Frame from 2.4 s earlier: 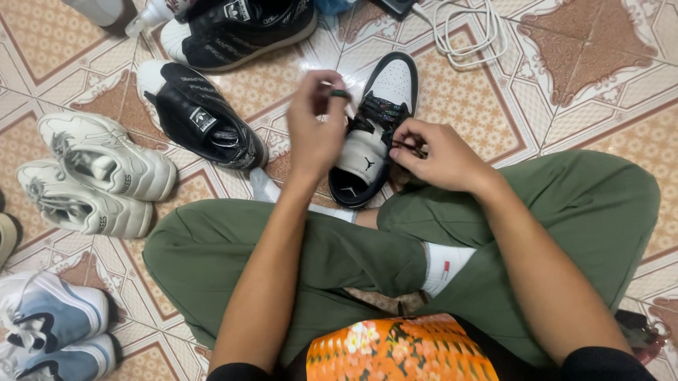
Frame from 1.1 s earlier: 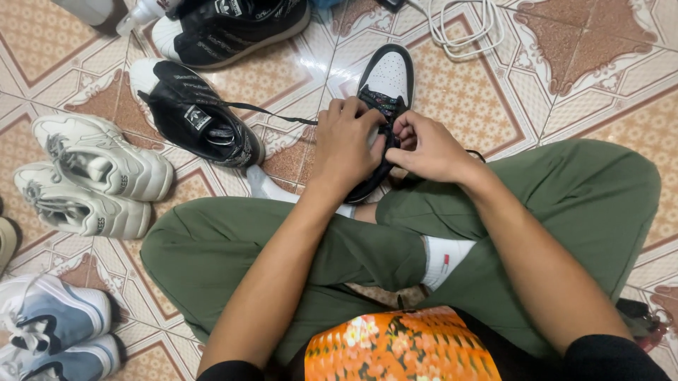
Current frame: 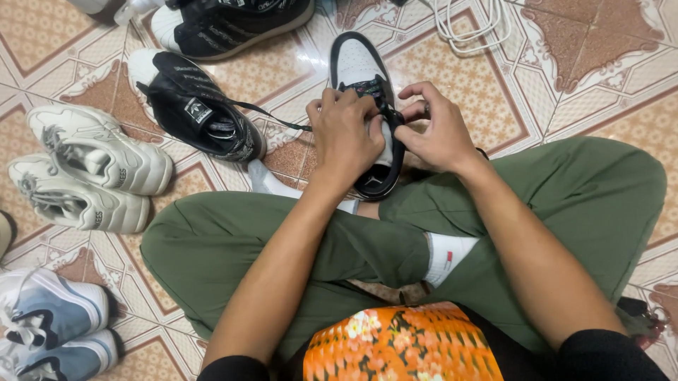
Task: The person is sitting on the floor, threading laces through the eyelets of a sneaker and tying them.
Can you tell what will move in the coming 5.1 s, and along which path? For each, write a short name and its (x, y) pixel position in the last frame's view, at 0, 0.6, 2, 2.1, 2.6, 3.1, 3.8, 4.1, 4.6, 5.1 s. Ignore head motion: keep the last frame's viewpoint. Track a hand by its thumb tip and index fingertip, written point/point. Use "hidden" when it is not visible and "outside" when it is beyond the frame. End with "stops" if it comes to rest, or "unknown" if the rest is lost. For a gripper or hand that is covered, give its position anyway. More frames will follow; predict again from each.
left hand: (378, 120)/(376, 117) (379, 120)/(378, 119) (382, 113)/(383, 116) (386, 123)/(387, 127) (378, 115)/(373, 112) (379, 126)/(383, 131) (387, 122)/(375, 115) (385, 116)/(378, 113) (386, 118)/(376, 114) (387, 155)/(382, 156)
right hand: (402, 132)/(402, 99) (390, 134)/(391, 107) (403, 107)/(412, 105) (406, 106)/(415, 102) (398, 110)/(406, 108) (400, 110)/(408, 107) (398, 113)/(406, 109) (397, 112)/(407, 109) (396, 113)/(407, 109) (402, 107)/(410, 105)

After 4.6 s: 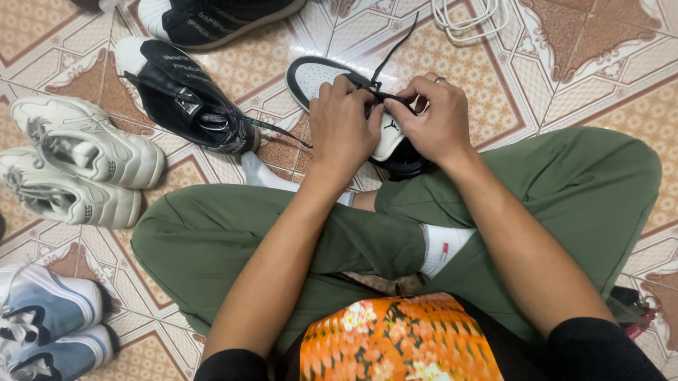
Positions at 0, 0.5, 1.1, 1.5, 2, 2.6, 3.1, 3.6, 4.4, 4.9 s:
black shoelace: (377, 93) (378, 93) (375, 101) (377, 97) (380, 97) (360, 101) (363, 102) (363, 100) (364, 97) (366, 94)
left hand: (379, 109)/(369, 104) (381, 148)/(376, 149) (388, 166)/(378, 166) (381, 113)/(370, 101) (377, 108)/(372, 105) (395, 212)/(398, 208) (351, 124)/(346, 118) (353, 127)/(342, 129) (357, 122)/(348, 116) (351, 110)/(345, 107)
right hand: (390, 103)/(401, 99) (396, 97)/(404, 95) (394, 101)/(402, 96) (392, 103)/(401, 99) (391, 103)/(402, 99) (395, 99)/(404, 94) (396, 111)/(378, 99) (397, 118)/(389, 121) (431, 103)/(424, 121) (421, 100)/(412, 112)

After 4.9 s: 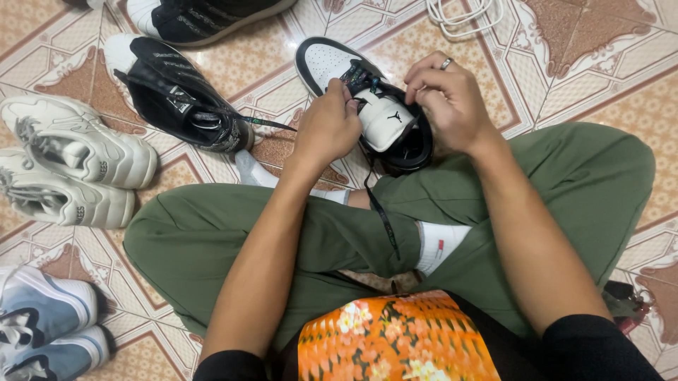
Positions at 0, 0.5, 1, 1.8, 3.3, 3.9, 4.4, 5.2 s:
black and white Jordan sneaker: (369, 106) (369, 103) (374, 89) (384, 90) (387, 94) (388, 95) stops
black shoelace: (366, 90) (368, 87) (329, 74) (324, 92) (336, 79) (362, 86) (368, 89) (367, 89)
left hand: (351, 106)/(345, 103) (357, 94)/(365, 104) (235, 31)/(256, 65) (70, 65)/(78, 51) (252, 39)/(224, 18) (370, 106)/(356, 102) (359, 105)/(353, 99) (360, 105)/(357, 99)
right hand: (422, 95)/(412, 108) (412, 103)/(401, 86) (419, 106)/(404, 64) (410, 113)/(406, 87) (402, 103)/(407, 98) (380, 100)/(379, 89) (386, 103)/(388, 105) (378, 104)/(382, 105)

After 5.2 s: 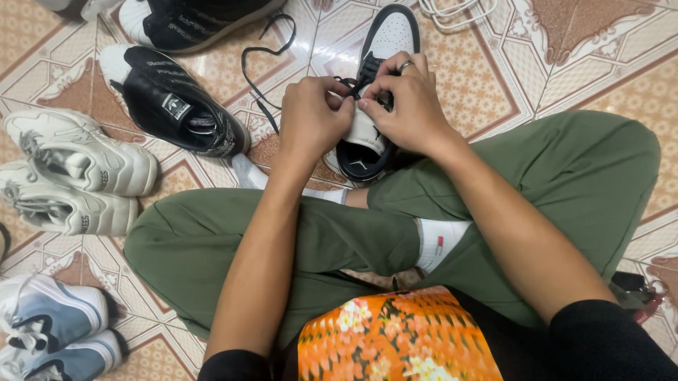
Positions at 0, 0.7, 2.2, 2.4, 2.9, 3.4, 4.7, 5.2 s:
black shoelace: (353, 87) (354, 84) (354, 84) (357, 83) (376, 103) (390, 130) (346, 87) (320, 85)
left hand: (346, 103)/(343, 97) (346, 102)/(342, 96) (345, 102)/(343, 98) (347, 101)/(343, 97) (345, 98)/(344, 97) (331, 89)/(331, 80) (326, 66)/(328, 68) (137, 44)/(119, 25)
right hand: (366, 101)/(370, 102) (367, 102)/(375, 97) (364, 103)/(367, 99) (373, 105)/(373, 104) (457, 167)/(459, 166) (452, 249)/(455, 254) (386, 110)/(392, 92) (391, 115)/(397, 111)

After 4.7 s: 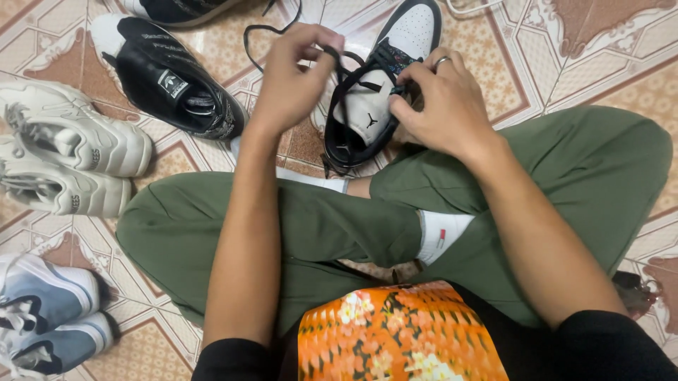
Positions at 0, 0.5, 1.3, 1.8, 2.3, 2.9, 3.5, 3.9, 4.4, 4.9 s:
black and white Jordan sneaker: (381, 87) (387, 83) (395, 88) (417, 91) (403, 80) (381, 69) (373, 70) (368, 69) (362, 69) (368, 69)
black shoelace: (355, 74) (327, 70) (425, 88) (451, 92) (458, 73) (441, 70) (403, 97) (386, 73) (386, 73) (379, 62)
left hand: (339, 49)/(340, 52) (137, 15)/outside (202, 15)/outside (391, 94)/(375, 62) (354, 81)/(351, 70) (318, 67)/(317, 59) (320, 72)/(318, 62) (325, 74)/(323, 49) (343, 73)/(341, 54) (364, 79)/(369, 61)
right hand: (397, 100)/(404, 82) (402, 106)/(408, 101) (568, 58)/(500, 80) (579, 75)/(511, 93) outside (616, 68)/(590, 85) outside/(443, 369) (387, 214)/(352, 184) (391, 92)/(398, 59) (367, 119)/(377, 71)

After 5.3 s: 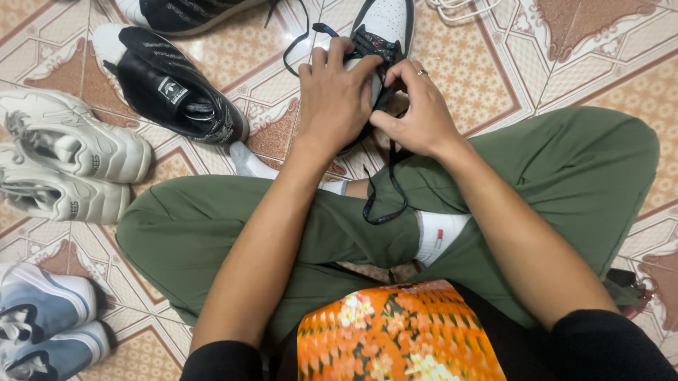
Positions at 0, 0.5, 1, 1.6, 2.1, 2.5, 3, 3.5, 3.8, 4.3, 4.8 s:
black and white Jordan sneaker: (371, 72) (352, 87) stops
black shoelace: (381, 64) (365, 72) (363, 74) (343, 70) (356, 70) (356, 70) (352, 67) (312, 63) (334, 69) (360, 69) (360, 65)
left hand: (366, 80)/(374, 58) (368, 84)/(363, 79) (354, 86)/(357, 80) (308, 52)/(298, 33) (374, 87)/(361, 78) (354, 78)/(339, 91) (344, 63)/(341, 75) (213, 20)/(235, 32) (308, 29)/(301, 62) (357, 89)/(361, 77) (361, 80)/(360, 82)
right hand: (379, 116)/(390, 86) (375, 129)/(375, 102) (373, 127)/(374, 103) (372, 127)/(371, 99) (371, 128)/(367, 96) (371, 127)/(366, 94) (372, 130)/(368, 99) (380, 125)/(376, 98) (380, 125)/(374, 94) stops

